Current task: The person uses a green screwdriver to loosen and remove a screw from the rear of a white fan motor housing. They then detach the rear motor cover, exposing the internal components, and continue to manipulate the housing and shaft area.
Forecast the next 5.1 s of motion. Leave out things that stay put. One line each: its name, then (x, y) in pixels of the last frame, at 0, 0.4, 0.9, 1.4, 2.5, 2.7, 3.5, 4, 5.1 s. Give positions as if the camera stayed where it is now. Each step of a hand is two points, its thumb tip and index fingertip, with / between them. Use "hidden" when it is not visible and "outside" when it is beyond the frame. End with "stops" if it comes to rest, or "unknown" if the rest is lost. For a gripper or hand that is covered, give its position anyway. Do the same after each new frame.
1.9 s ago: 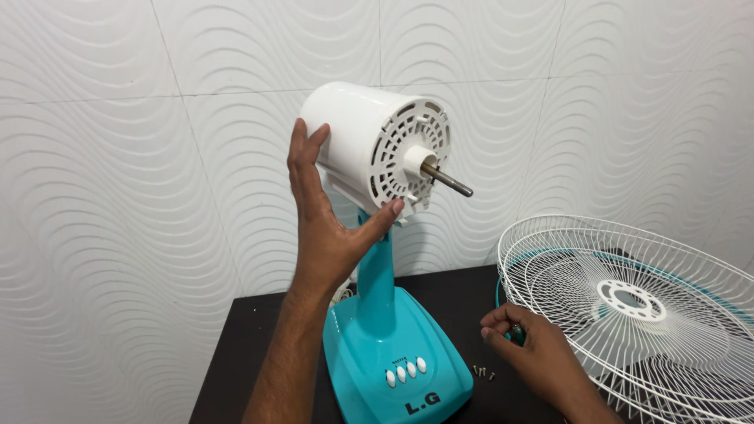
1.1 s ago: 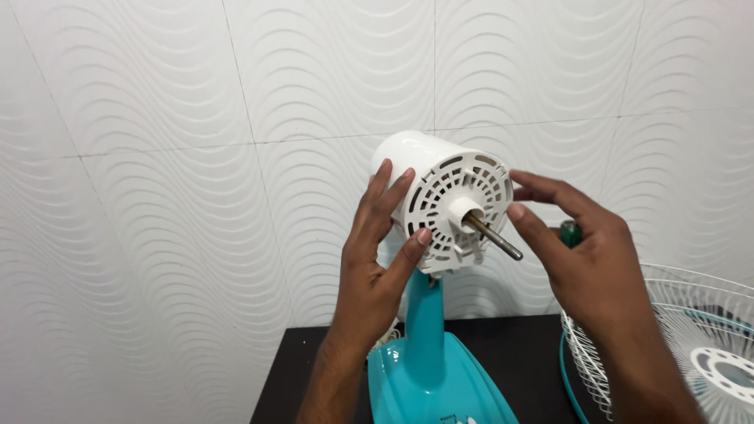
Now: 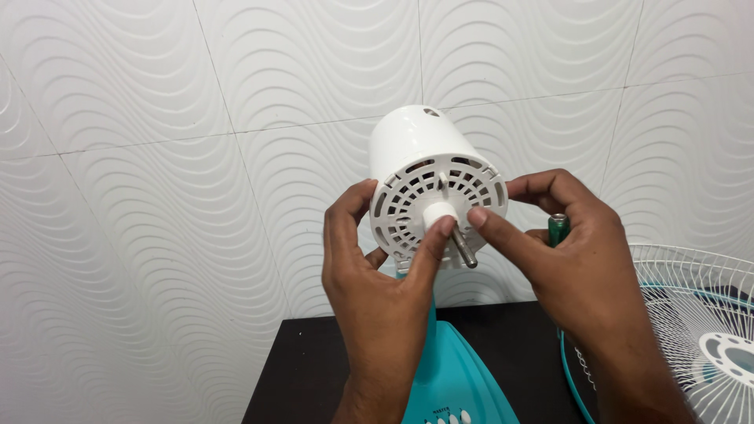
white fan motor housing: (434, 183) (442, 189) (443, 193) (445, 193) (447, 194) (450, 198) (454, 198) (448, 201) (458, 208)
green screwdriver: (558, 232) (590, 236) (588, 235) (585, 232) (558, 213) (554, 213) (564, 204) hidden hidden
left hand: (448, 221)/(381, 190) (459, 221)/(389, 179) (415, 213)/(394, 194) (369, 203)/(338, 164) (388, 133)/(426, 143) (395, 135)/(438, 145) (394, 136)/(438, 147) (396, 139)/(442, 145) (399, 143)/(433, 150)
right hand: (481, 220)/(511, 196) (505, 225)/(520, 195) (501, 235)/(526, 213) (509, 224)/(526, 204) (478, 219)/(513, 188) (474, 214)/(510, 186) (461, 226)/(508, 180) (439, 237)/(479, 177) (461, 199)/(454, 187)

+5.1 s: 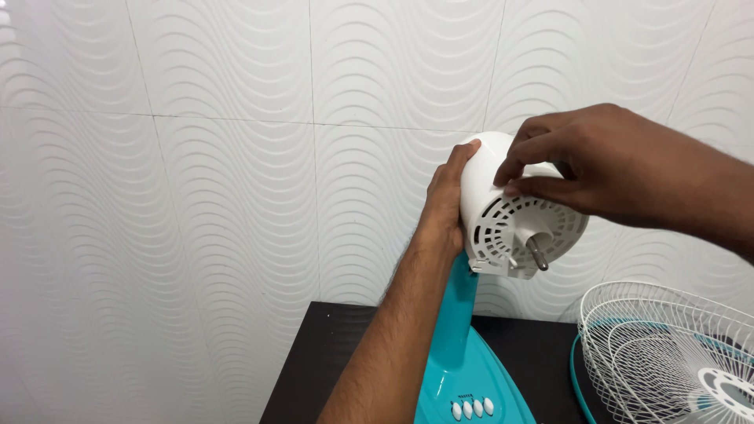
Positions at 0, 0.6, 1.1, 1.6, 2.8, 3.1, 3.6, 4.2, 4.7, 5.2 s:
white fan motor housing: (514, 207) (509, 205) (501, 202) (518, 189) (520, 193) (519, 195) (532, 186) (535, 185) (551, 185) (543, 189)
green screwdriver: hidden hidden hidden (724, 218) (593, 256) (595, 256) (595, 263) (619, 239) (590, 233) (587, 232)
left hand: (470, 144)/(492, 157) (469, 143)/(493, 155) (463, 142)/(488, 153) (435, 166)/(430, 168) (492, 233)/(471, 245) (496, 243)/(449, 241) (562, 270)/(526, 132) (539, 261)/(510, 140) (542, 259)/(539, 132) (560, 236)/(530, 140)
right hand: (529, 196)/(520, 187) (511, 225)/(506, 177) (501, 224)/(492, 173) (655, 185)/(649, 196) (537, 262)/(559, 276) (540, 263)/(574, 277) (550, 268)/(535, 264) (642, 182)/(592, 174) (623, 184)/(559, 200) (613, 180)/(562, 201)

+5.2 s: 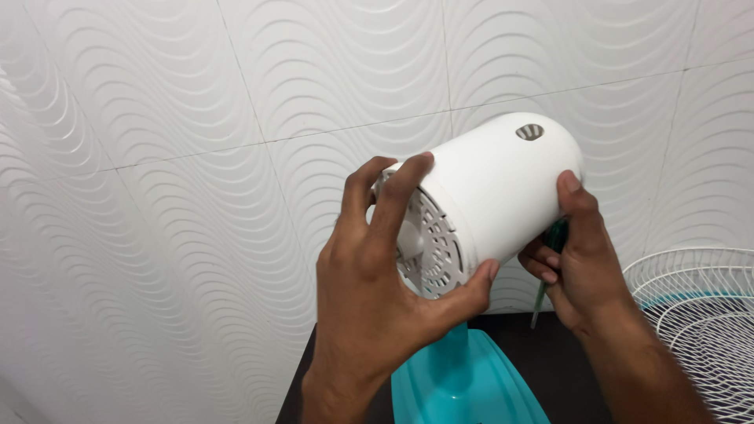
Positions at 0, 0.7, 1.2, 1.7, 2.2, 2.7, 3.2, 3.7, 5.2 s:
white fan motor housing: (481, 200) (481, 199) (475, 203) (457, 213) (454, 201) (454, 202) (452, 203) (456, 200) (458, 200)
green screwdriver: (555, 240) (548, 243) (547, 241) (616, 253) (577, 254) (588, 258) (601, 254) (594, 257) (604, 263)
left hand: (490, 269)/(421, 154) (481, 263)/(416, 157) (525, 284)/(433, 163) (471, 249)/(401, 178) (472, 254)/(406, 182) (475, 250)/(409, 180) (482, 249)/(405, 174) (484, 254)/(415, 183) (490, 251)/(420, 186)
right hand: (569, 172)/(523, 202) (572, 175)/(522, 198) (539, 178)/(516, 182) (534, 243)/(537, 224) (500, 245)/(515, 229) (507, 245)/(532, 229) (527, 251)/(530, 223) (520, 268)/(538, 237) (520, 264)/(545, 225)

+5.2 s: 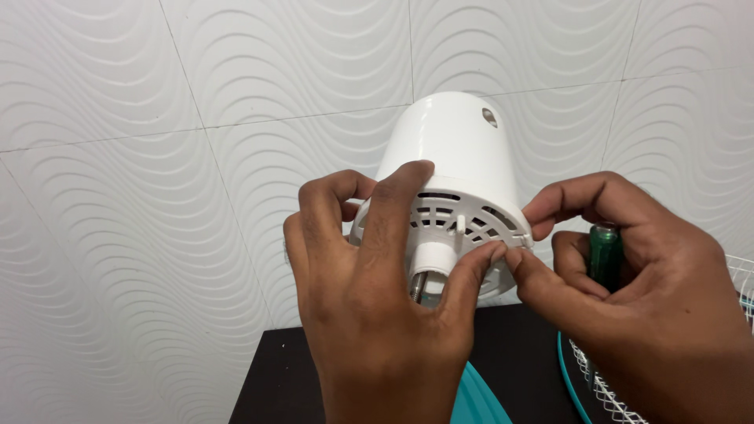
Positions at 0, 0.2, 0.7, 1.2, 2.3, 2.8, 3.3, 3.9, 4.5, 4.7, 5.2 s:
white fan motor housing: (449, 191) (453, 189) (449, 189) (443, 202) (449, 207) (450, 209) (451, 211) (435, 221) stops
green screwdriver: (604, 259) (597, 249) (582, 244) (612, 250) (621, 245) (615, 247) (597, 208) (676, 208) (617, 255) (606, 247) (621, 262)
left hand: (496, 251)/(418, 173) (498, 252)/(424, 175) (500, 247)/(425, 173) (381, 218)/(387, 184) (375, 201)/(369, 189) (374, 196)/(375, 190) (378, 200)/(385, 182) (375, 205)/(373, 179) (375, 211)/(366, 185) (376, 210)/(367, 184) (376, 213)/(384, 189)
right hand: (514, 261)/(539, 219) (520, 261)/(538, 227) (511, 259)/(531, 227) (528, 251)/(541, 219) (531, 232)/(542, 199) (526, 223)/(538, 198) (477, 226)/(490, 159) (554, 213)/(546, 185) (513, 227)/(532, 211) (506, 227)/(529, 212) (510, 221)/(528, 184)

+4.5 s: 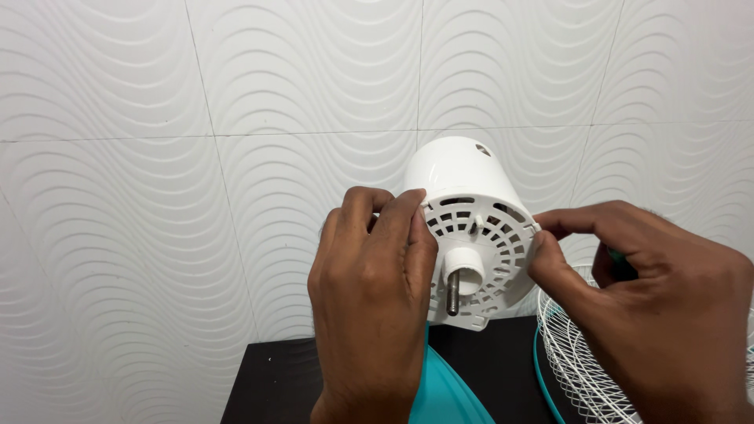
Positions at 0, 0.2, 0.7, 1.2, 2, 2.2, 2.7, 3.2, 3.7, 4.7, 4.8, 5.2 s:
white fan motor housing: (469, 226) (468, 224) (474, 225) (459, 242) (457, 245) (461, 243) (462, 241) (461, 236) (464, 230) (453, 217) stops
green screwdriver: (620, 261) (611, 255) (626, 266) hidden hidden hidden (521, 177) (652, 244) (613, 281) (606, 273) (598, 268) (580, 246)
left hand: (423, 219)/(413, 196) (425, 218)/(414, 196) (432, 220)/(434, 200) (413, 293)/(385, 279) (397, 257)/(382, 286) (403, 253)/(384, 287) (395, 226)/(393, 276) (388, 225)/(389, 271) (404, 219)/(389, 273) (408, 244)/(377, 247) (412, 244)/(378, 245) (428, 239)/(389, 244)
right hand: (534, 237)/(548, 225) (528, 237)/(547, 226) (536, 232)/(549, 202) (444, 218)/(419, 186) (428, 204)/(447, 189) (430, 206)/(447, 189) (433, 204)/(447, 193) (537, 239)/(531, 217) (538, 267)/(554, 252) (518, 246)/(538, 227) (512, 245)/(538, 228) (518, 254)/(535, 238)

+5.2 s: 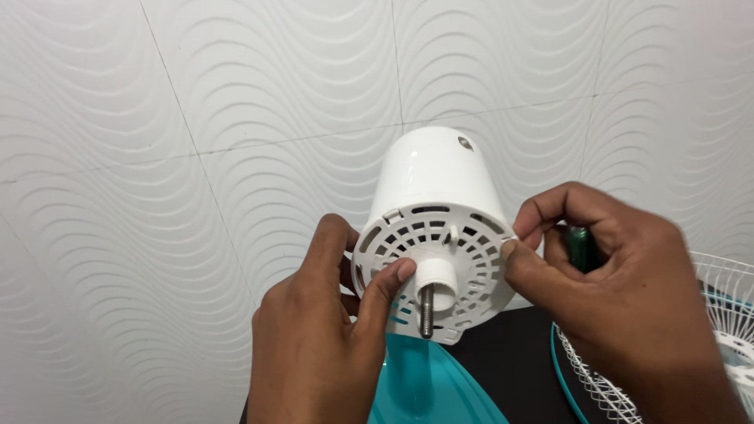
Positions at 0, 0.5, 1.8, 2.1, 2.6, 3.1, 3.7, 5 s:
green screwdriver: (582, 250) (591, 280) (561, 231) (572, 227) (584, 227) (539, 203) (487, 175) (488, 177)
left hand: (406, 256)/(366, 264) (369, 236)/(361, 246) (413, 248)/(391, 230) (412, 248)/(392, 233) (400, 254)/(392, 230) (371, 240)/(367, 240) (360, 223)/(362, 233) (357, 230)/(362, 236)
right hand: (512, 263)/(531, 243) (513, 272)/(530, 251) (461, 260)/(510, 225) (478, 259)/(521, 231) (476, 263)/(500, 207) (430, 247)/(416, 220) (416, 233)/(418, 206) (424, 235)/(423, 214)

